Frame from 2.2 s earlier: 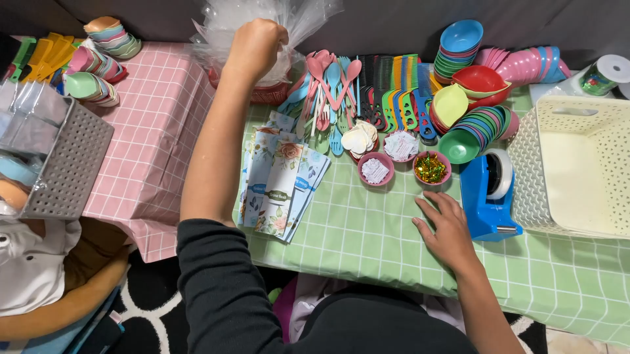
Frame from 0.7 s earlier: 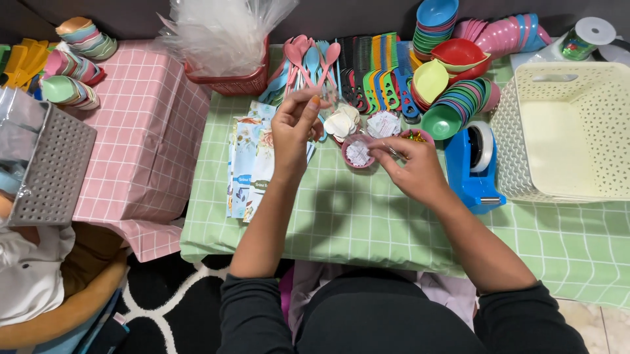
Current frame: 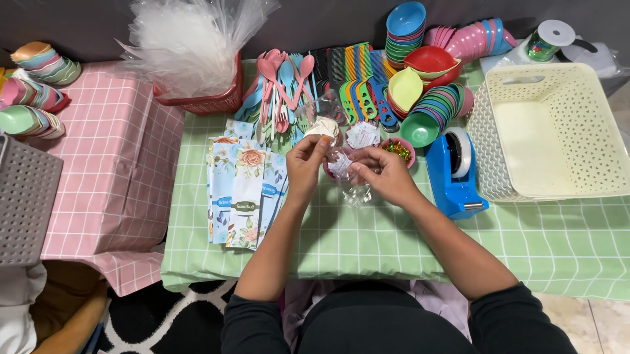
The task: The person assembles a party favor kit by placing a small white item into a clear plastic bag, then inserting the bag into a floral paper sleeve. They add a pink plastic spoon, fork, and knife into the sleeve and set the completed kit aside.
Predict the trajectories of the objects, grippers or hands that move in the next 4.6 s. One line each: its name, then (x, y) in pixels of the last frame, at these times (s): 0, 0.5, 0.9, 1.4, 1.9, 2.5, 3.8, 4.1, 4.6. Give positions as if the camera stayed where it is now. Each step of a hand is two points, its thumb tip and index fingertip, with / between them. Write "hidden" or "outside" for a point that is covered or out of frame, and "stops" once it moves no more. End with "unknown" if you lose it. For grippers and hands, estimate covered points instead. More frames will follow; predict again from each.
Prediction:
clear plastic bag: (345, 157) (359, 161) (364, 163) (366, 161) (367, 159) (367, 156) (369, 160) (364, 162) (361, 166)
left hand: (327, 139)/(329, 140) (357, 158)/(350, 150) (364, 164)/(361, 157) (361, 158)/(359, 156) (359, 158)/(363, 161) (355, 157)/(353, 156) (355, 154)/(364, 149) (352, 153)/(357, 151) (352, 159)/(354, 157)
right hand: (353, 163)/(350, 153) (365, 149)/(361, 150) (369, 147)/(366, 148) (371, 144)/(368, 145) (367, 147)/(362, 145) (375, 139)/(369, 144) (354, 168)/(353, 133) (358, 164)/(359, 133) (358, 166)/(362, 130)

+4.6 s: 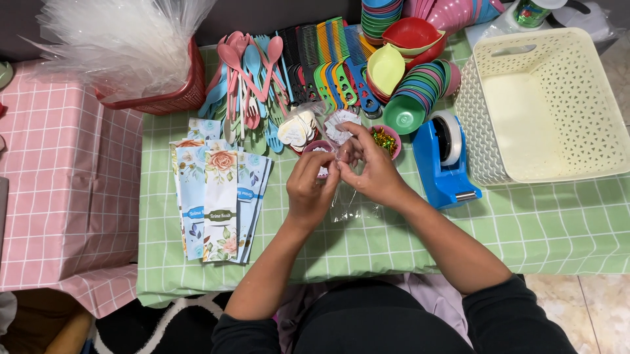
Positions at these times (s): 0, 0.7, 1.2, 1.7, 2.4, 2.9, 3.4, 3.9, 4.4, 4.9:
clear plastic bag: (343, 165) (337, 163) (339, 160) (335, 156) (336, 152) (335, 154) (336, 160) stops
left hand: (331, 159)/(334, 156) (334, 156)/(336, 153) (334, 156)/(342, 149) (330, 157)/(337, 152) (328, 155)/(338, 144) (328, 156)/(336, 147) (333, 157)/(336, 152) (331, 154)/(337, 148) (333, 157)/(334, 153) (327, 155)/(329, 153)

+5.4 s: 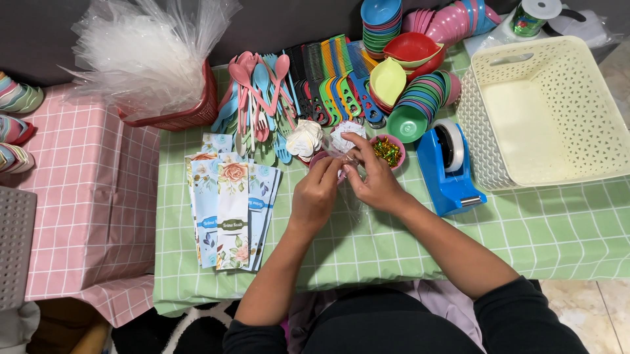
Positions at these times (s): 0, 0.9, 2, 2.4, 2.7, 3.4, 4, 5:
clear plastic bag: (344, 172) (342, 167) (341, 184) (344, 171) (349, 171) (366, 162) (350, 177) (347, 198)
left hand: (337, 165)/(342, 160) (333, 164)/(335, 158) (311, 159)/(309, 162) (326, 160)/(320, 161) (331, 160)/(329, 161) (333, 163)/(331, 165) stops
right hand: (347, 165)/(342, 132) (345, 166)/(348, 139) (356, 150)/(353, 148) (365, 148)/(361, 145) (356, 151)/(360, 138) (403, 119)/(390, 121) (386, 129)/(378, 130) (374, 136)/(360, 146)

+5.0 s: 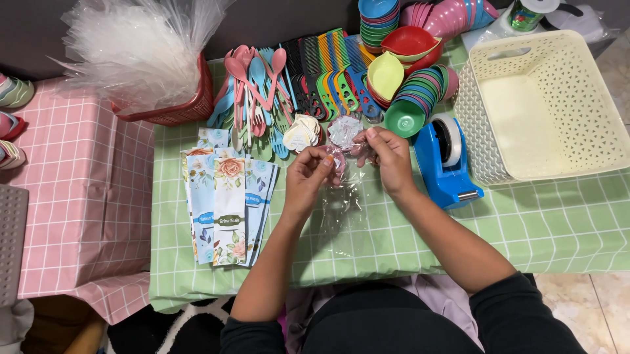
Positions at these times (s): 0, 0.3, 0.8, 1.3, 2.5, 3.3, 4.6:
clear plastic bag: (344, 192) (348, 193) (343, 189) (343, 180) (353, 170) (354, 171) (371, 139)
left hand: (330, 157)/(329, 160) (341, 163)/(328, 148) (314, 148)/(323, 148) (320, 154)/(316, 139) (329, 159)/(322, 154) (331, 162)/(326, 158) (302, 151)/(301, 145)
right hand: (371, 129)/(357, 139) (353, 144)/(347, 157) (351, 144)/(343, 156) (347, 147)/(345, 147) (339, 168)/(338, 136) (340, 172)/(333, 162) (363, 153)/(350, 129)

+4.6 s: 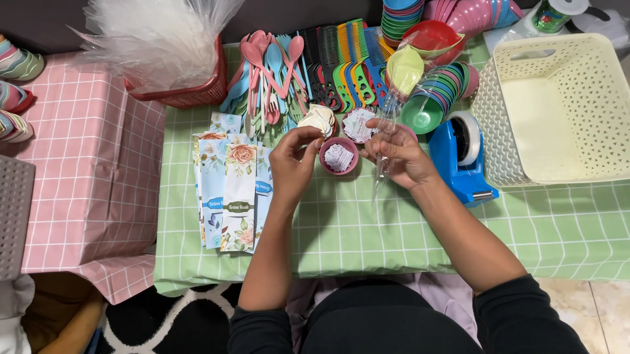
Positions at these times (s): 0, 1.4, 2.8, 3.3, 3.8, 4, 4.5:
clear plastic bag: (389, 133) (360, 148) (359, 173) (341, 198) (226, 264) (229, 261) (246, 257)
left hand: (318, 140)/(318, 133) (307, 144)/(322, 131) (317, 144)/(313, 117) (301, 136)/(302, 133) (184, 207)/(183, 205) (184, 214)/(184, 214) (200, 213)/(200, 215)
right hand: (380, 146)/(367, 121) (352, 161)/(349, 142) (341, 168)/(340, 150) (339, 206)/(325, 182) (325, 191)/(316, 181) (283, 190)/(282, 180) (242, 166)/(241, 143)

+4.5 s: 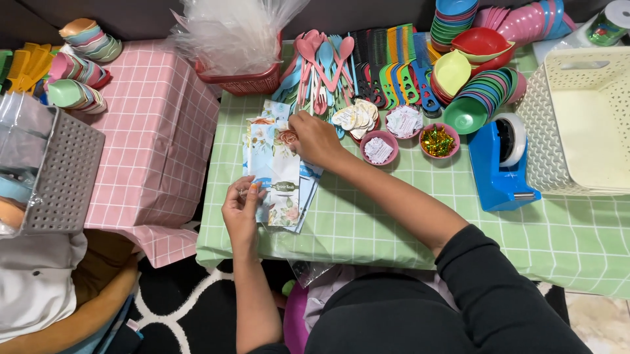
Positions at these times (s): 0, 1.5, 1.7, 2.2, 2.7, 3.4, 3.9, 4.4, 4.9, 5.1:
clear plastic bag: (290, 231) (416, 172) (407, 178) (408, 179) (401, 179) (408, 180) stops
white floral card with orange rose: (285, 179) (555, 43) (449, 76) (442, 62) (495, 33) (489, 37) (485, 33) (488, 32) (486, 32) (481, 34)
left hand: (254, 185)/(254, 187) (413, 121)/(391, 85) (402, 125)/(387, 93) (392, 135)/(403, 129) (404, 119)/(398, 112) (412, 125)/(387, 99) stops
right hand: (292, 149)/(294, 128) (556, 31)/(594, 23) (457, 57)/(460, 57) (454, 58)/(467, 45) (485, 45)/(517, 18) (461, 59)/(488, 39) (457, 62)/(480, 42) (460, 60)/(483, 42) (458, 62)/(480, 45) (454, 65)/(475, 47)

